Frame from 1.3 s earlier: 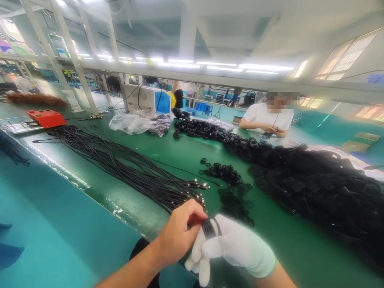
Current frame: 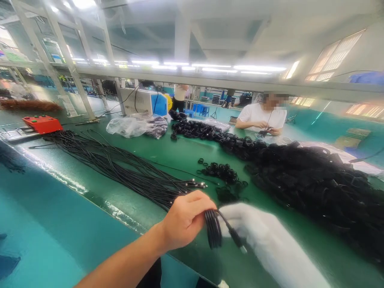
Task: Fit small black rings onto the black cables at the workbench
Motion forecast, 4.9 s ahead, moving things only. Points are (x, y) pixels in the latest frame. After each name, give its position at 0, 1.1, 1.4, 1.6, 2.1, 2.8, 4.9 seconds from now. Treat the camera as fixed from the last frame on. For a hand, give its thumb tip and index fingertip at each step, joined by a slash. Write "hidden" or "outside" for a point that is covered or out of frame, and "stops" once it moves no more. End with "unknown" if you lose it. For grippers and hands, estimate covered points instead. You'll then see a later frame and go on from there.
black cable with metal plugs: (214, 228) (216, 218) (215, 219) (216, 216) (217, 216) (223, 211) (217, 211)
small black ring: hidden hidden hidden hidden hidden (205, 184) (220, 223)
left hand: (206, 212)/(220, 216) (207, 206)/(209, 204) (210, 208)/(212, 206) (208, 204)/(214, 201) (206, 206)/(210, 202) (203, 188)/(203, 187) (218, 230)/(218, 210)
right hand: (239, 220)/(213, 215) (212, 216)/(200, 213) (208, 221)/(203, 223) (213, 209)/(205, 211) (212, 214)/(204, 213) (213, 211)/(209, 206) (211, 222)/(216, 188)

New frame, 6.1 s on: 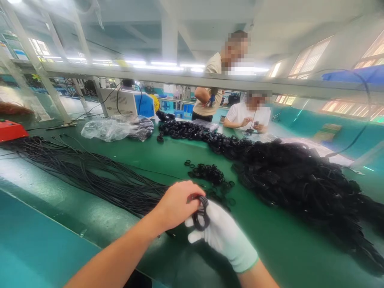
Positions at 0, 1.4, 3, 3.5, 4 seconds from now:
black cable with metal plugs: (200, 212) (192, 210) hidden hidden (126, 170)
left hand: (197, 202)/(206, 198) (191, 208)/(189, 213) (171, 206)/(174, 210) (129, 179)/(129, 177) (127, 173)/(128, 169)
right hand: (209, 207)/(194, 204) (192, 223)/(186, 207) unknown

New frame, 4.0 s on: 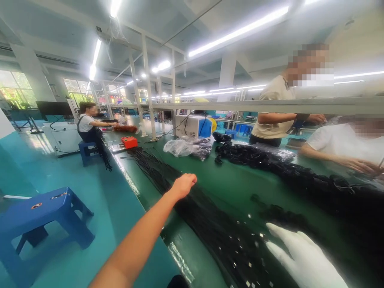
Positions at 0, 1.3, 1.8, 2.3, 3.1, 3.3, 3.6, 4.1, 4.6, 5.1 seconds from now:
black cable with metal plugs: (196, 186) (217, 209) (255, 208) outside outside outside outside outside outside outside
left hand: (196, 189)/(196, 185) (232, 201)/(229, 203) (199, 159)/(198, 161) (329, 283)/outside outside outside (327, 276)/(321, 284) (290, 279)/outside outside/(320, 287) outside

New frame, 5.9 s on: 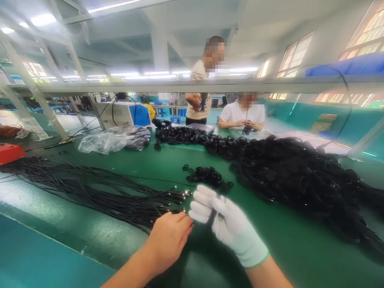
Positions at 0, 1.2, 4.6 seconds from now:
black cable with metal plugs: (212, 215) (203, 221) (191, 236)
left hand: (188, 225)/(189, 231) (187, 238)/(186, 247) (182, 219)/(198, 221)
right hand: (212, 197)/(206, 197) (198, 205)/(192, 199) (179, 254)/(173, 209)

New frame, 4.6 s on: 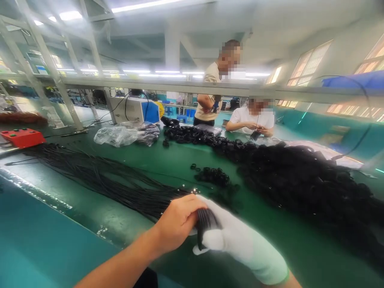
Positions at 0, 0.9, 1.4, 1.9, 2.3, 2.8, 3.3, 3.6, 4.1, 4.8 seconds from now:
black cable with metal plugs: (206, 226) (205, 221) (205, 226) (219, 212) (233, 201) (230, 205) (228, 202) (222, 198) (217, 201) (209, 205)
small black ring: hidden hidden hidden hidden hidden (208, 192) (201, 192) (208, 197) (207, 202) (205, 210)
left hand: (197, 211)/(212, 214) (200, 211)/(198, 206) (193, 214)/(199, 210) (199, 201)/(201, 197) (209, 197)/(211, 198) (205, 195)/(208, 194) (200, 195)/(200, 195) (206, 201)/(205, 202) unknown
right hand: (198, 240)/(189, 201) (199, 219)/(192, 220) (198, 225)/(193, 225) (212, 209)/(208, 203) (229, 194)/(222, 192) (232, 196)/(219, 193) (221, 195)/(220, 191) (210, 200)/(213, 193) unknown

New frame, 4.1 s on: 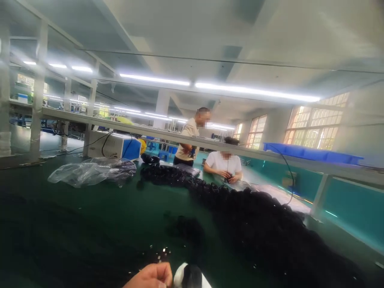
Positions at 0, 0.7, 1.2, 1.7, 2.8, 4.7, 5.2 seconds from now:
black cable with metal plugs: (189, 268) (179, 276) (177, 285) (186, 285) (172, 278) hidden hidden
small black ring: (177, 271) (173, 285) hidden hidden hidden hidden hidden

